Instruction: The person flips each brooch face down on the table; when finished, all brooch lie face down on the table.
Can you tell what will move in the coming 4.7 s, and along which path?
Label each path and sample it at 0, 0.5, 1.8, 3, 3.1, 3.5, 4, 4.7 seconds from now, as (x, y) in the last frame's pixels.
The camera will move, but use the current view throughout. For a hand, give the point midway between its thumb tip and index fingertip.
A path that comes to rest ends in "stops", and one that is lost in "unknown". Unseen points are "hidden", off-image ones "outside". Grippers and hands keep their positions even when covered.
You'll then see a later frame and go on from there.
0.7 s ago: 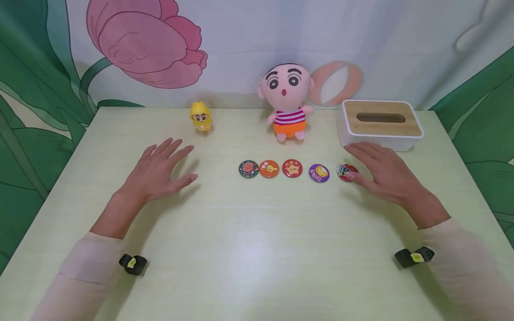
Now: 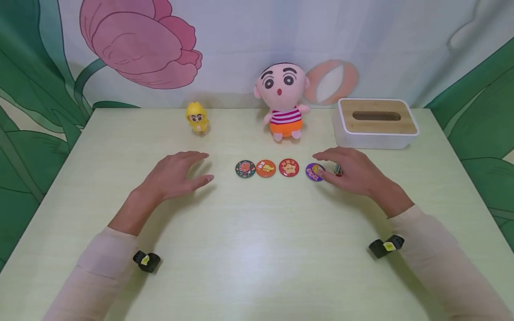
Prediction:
left hand: (214, 166) (222, 165) (234, 165) (239, 165) stops
right hand: (312, 165) (305, 166) (288, 166) (278, 168) (278, 168) (274, 169) (269, 168) (263, 166)

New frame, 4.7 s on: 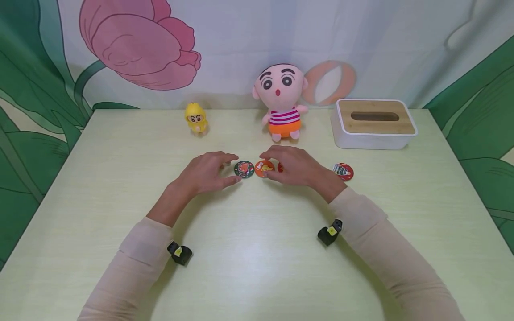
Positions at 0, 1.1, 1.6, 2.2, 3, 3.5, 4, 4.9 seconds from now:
right hand: (262, 166) (255, 167) (253, 168) (249, 169) stops

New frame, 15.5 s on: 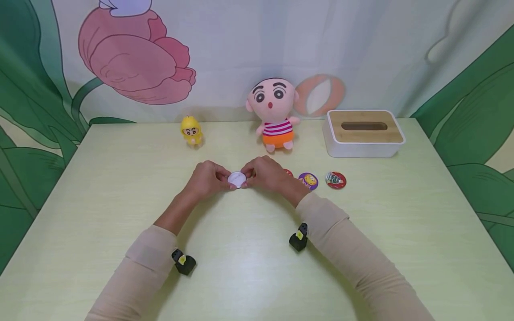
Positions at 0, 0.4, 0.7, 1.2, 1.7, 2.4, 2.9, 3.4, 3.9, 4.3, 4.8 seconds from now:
left hand: (235, 181) (235, 181) (234, 180) (234, 178) (236, 174) (254, 179) (258, 179) stops
right hand: (243, 179) (243, 179) (242, 179) (242, 178) (247, 172) (262, 176) (265, 178) stops

